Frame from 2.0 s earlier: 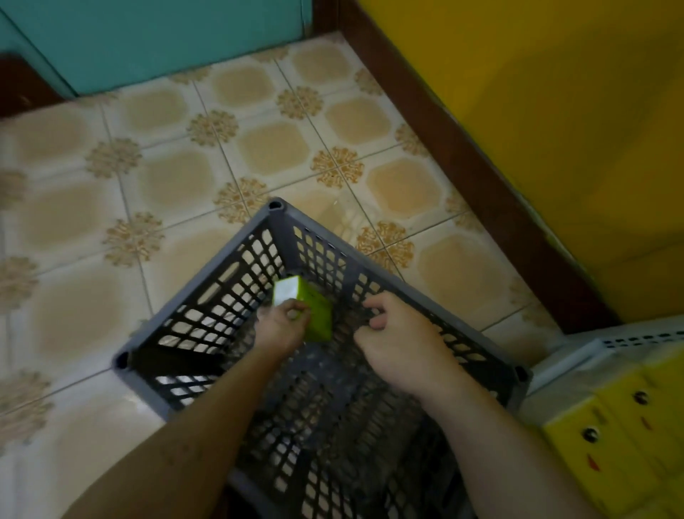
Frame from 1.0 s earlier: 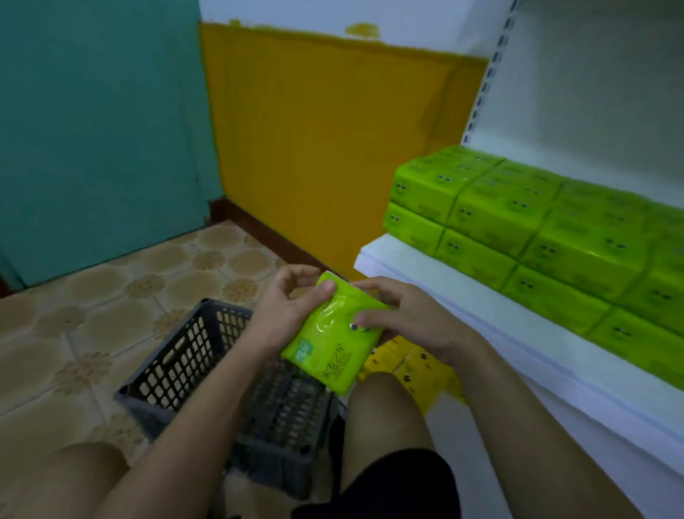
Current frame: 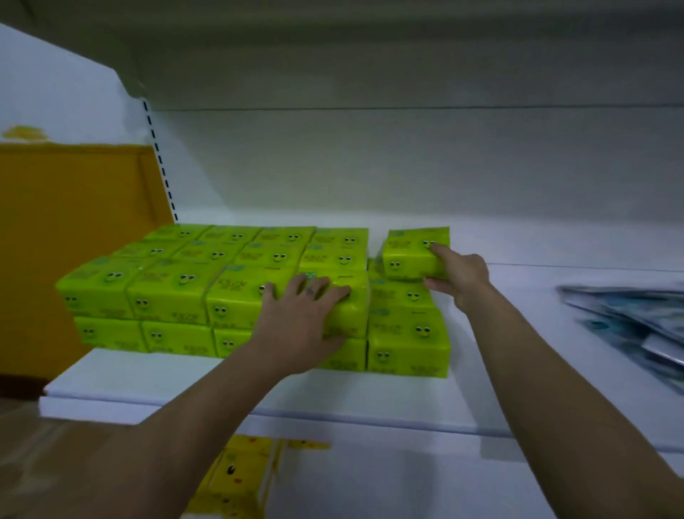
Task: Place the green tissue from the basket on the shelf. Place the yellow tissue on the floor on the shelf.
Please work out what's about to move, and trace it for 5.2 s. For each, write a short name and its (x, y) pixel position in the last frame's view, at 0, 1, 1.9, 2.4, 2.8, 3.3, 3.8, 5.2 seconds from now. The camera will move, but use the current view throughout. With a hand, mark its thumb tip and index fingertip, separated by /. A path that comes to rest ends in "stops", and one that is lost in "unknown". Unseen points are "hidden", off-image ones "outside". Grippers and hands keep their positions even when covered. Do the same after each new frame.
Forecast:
green tissue pack: (415, 254) (398, 253) stops
left hand: (346, 334)/(349, 281) (301, 359)/(310, 310) (286, 400)/(293, 384) (288, 405)/(296, 387) (317, 398)/(289, 397) (312, 391)/(291, 388) (310, 391)/(299, 392) outside
right hand: (427, 243)/(440, 260) (369, 289)/(393, 274) (336, 385)/(347, 388) (338, 385)/(350, 384) (347, 381)/(358, 390) (353, 377)/(359, 385) (350, 378)/(361, 391) outside

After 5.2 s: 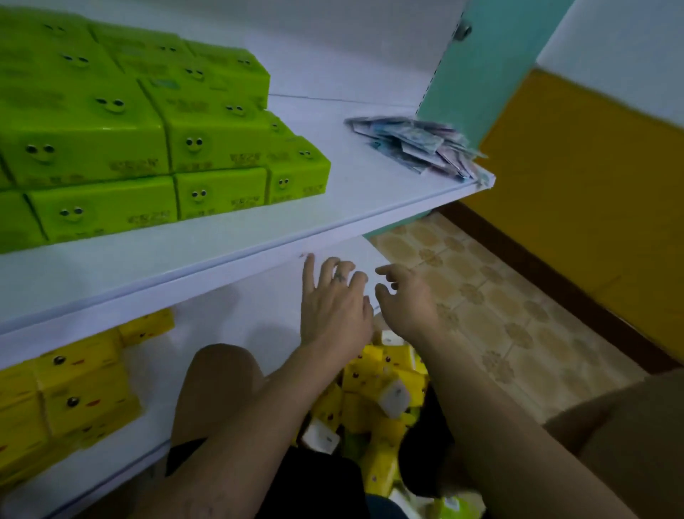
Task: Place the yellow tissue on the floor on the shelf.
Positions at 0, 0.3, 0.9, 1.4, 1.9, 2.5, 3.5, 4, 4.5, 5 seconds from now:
yellow tissue pack: (389, 394) (389, 394) (389, 394) (389, 394) (389, 394) (392, 389) (370, 370) (274, 353) (203, 348) (149, 342)
left hand: (365, 300)/(361, 282) (431, 354)/(430, 341) (416, 434)/(413, 433) (348, 434)/(348, 435) (368, 423)/(359, 419) (401, 399)/(382, 374) (359, 361)/(358, 363) (270, 355)/(239, 330) (205, 368)/(202, 318) (194, 366)/(180, 338)
right hand: (380, 282)/(377, 267) (446, 335)/(443, 322) (412, 464)/(405, 454) (367, 442)/(380, 449) (368, 444)/(372, 447) (406, 404)/(406, 397) (393, 373)/(383, 374) (287, 351)/(297, 353) (243, 353)/(254, 346) (266, 389)/(271, 382)

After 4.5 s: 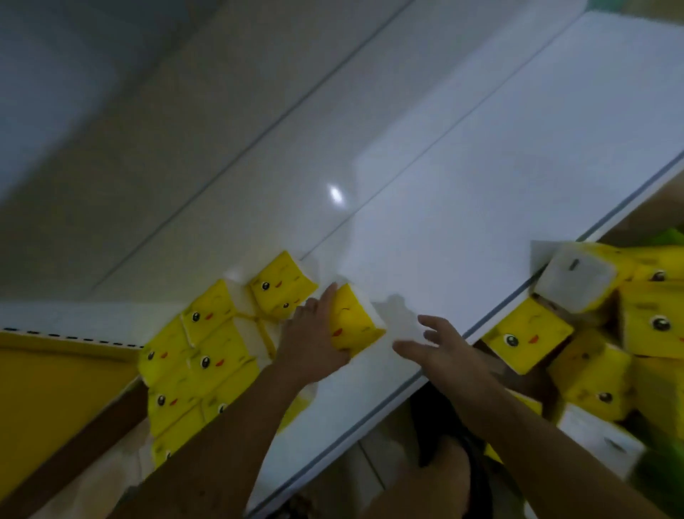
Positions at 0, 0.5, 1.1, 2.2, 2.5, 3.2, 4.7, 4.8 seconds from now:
yellow tissue pack: (347, 319) (290, 318) stops
yellow tissue pack: (563, 509) (563, 509) (563, 509) outside hidden hidden (352, 364) (339, 362)
left hand: (353, 351)/(328, 281) (345, 342)/(321, 306) (588, 396)/(565, 373) outside/(633, 484) unknown
right hand: (392, 338)/(414, 314) (454, 391)/(462, 370) (619, 457)/(615, 441) outside unknown

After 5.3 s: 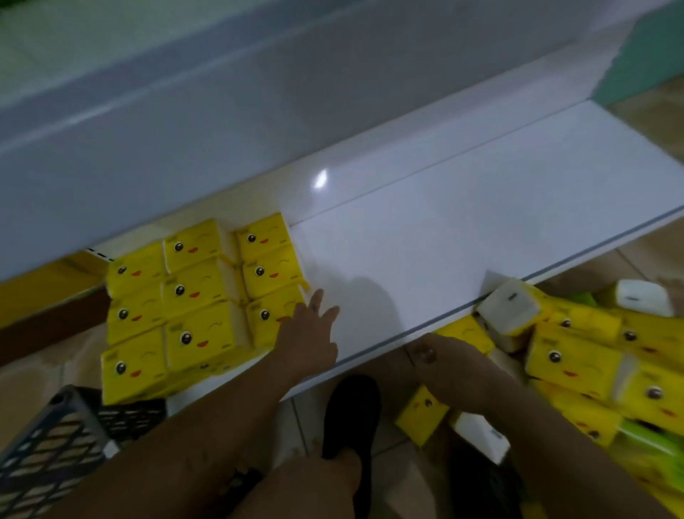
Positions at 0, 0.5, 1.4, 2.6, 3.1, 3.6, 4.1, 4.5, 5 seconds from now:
yellow tissue pack: (422, 415) (422, 415) (420, 407) (424, 410) (439, 331) (411, 299) (410, 270) (366, 275) (257, 225)
left hand: (337, 341)/(337, 302) (430, 393)/(428, 375) (402, 391)/(402, 366) (416, 373)/(412, 349) (451, 395)/(429, 296) (399, 309)/(381, 255) (411, 301)/(357, 223) (349, 314)/(373, 222) (284, 262)/(295, 227)
right hand: (414, 361)/(412, 360) (424, 398)/(432, 412) (408, 411)/(408, 423) (425, 430)/(417, 435) (436, 357)/(444, 375) (480, 303)/(481, 314) (415, 286)/(417, 265) (368, 262)/(378, 245) (387, 288)/(386, 294)

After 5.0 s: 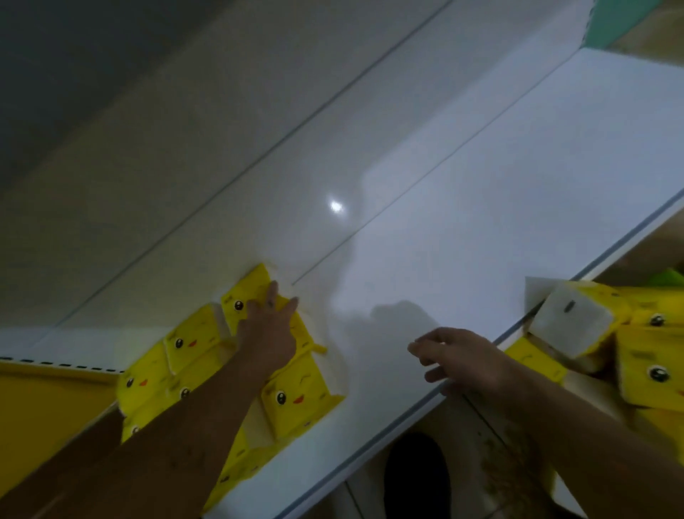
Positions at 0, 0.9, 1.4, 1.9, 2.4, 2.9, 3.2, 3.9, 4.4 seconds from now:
yellow tissue pack: (577, 318) (574, 325) (498, 307) (411, 436) (365, 481) (345, 378) (271, 339) (258, 342) (258, 342)
yellow tissue pack: (534, 361) (534, 361) (534, 361) (534, 361) (534, 361) (534, 361) (534, 361) (534, 361) (513, 387)
left hand: (290, 332)/(294, 289) (536, 387)/(518, 345) (455, 279)/(444, 311) (406, 355)/(410, 375) (364, 435)/(368, 349) (353, 412)/(328, 322) (271, 372)/(255, 304) (465, 413)/(460, 351) (444, 406)/(439, 352)
right hand: (406, 344)/(409, 349) (576, 313)/(608, 307) (538, 326)/(531, 327) (459, 517)/(472, 515) (388, 415)/(392, 335) (360, 366)/(378, 359) (412, 345)/(418, 353) (541, 390)/(563, 361) (556, 371)/(551, 360)

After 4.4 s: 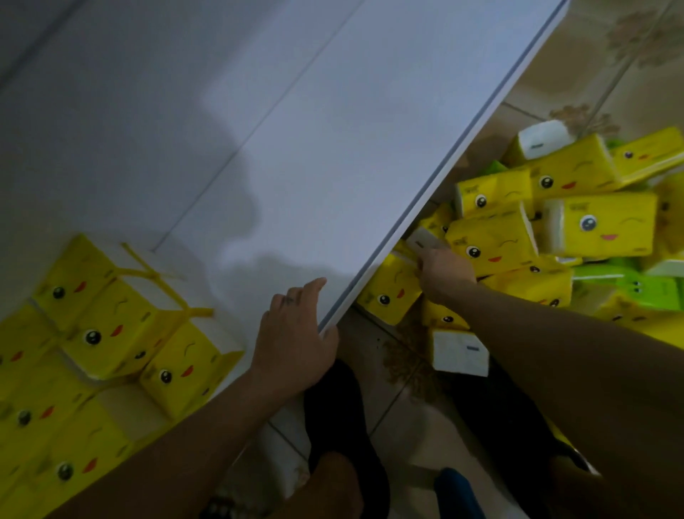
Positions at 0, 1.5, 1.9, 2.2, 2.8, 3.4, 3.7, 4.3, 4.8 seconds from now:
yellow tissue pack: (391, 287) (126, 391) (143, 372) stops
yellow tissue pack: (444, 316) (444, 316) (444, 316) (444, 316) (444, 316) (309, 256) (212, 230) (179, 225) (169, 234)
left hand: (333, 322)/(321, 274) (187, 363)/(204, 323) (281, 328)/(268, 296) (340, 328)/(332, 292) (346, 318)/(341, 287) (315, 289)/(317, 197) (215, 245)/(213, 191) (219, 265)/(210, 231) (244, 252)/(232, 227)
right hand: (425, 264)/(421, 256) (373, 290)/(374, 298) (428, 304)/(430, 297) (443, 305)/(440, 292) (442, 274)/(446, 263) (329, 234)/(329, 249) (333, 233)/(331, 243) (348, 266)/(349, 276) (378, 279)/(384, 289)

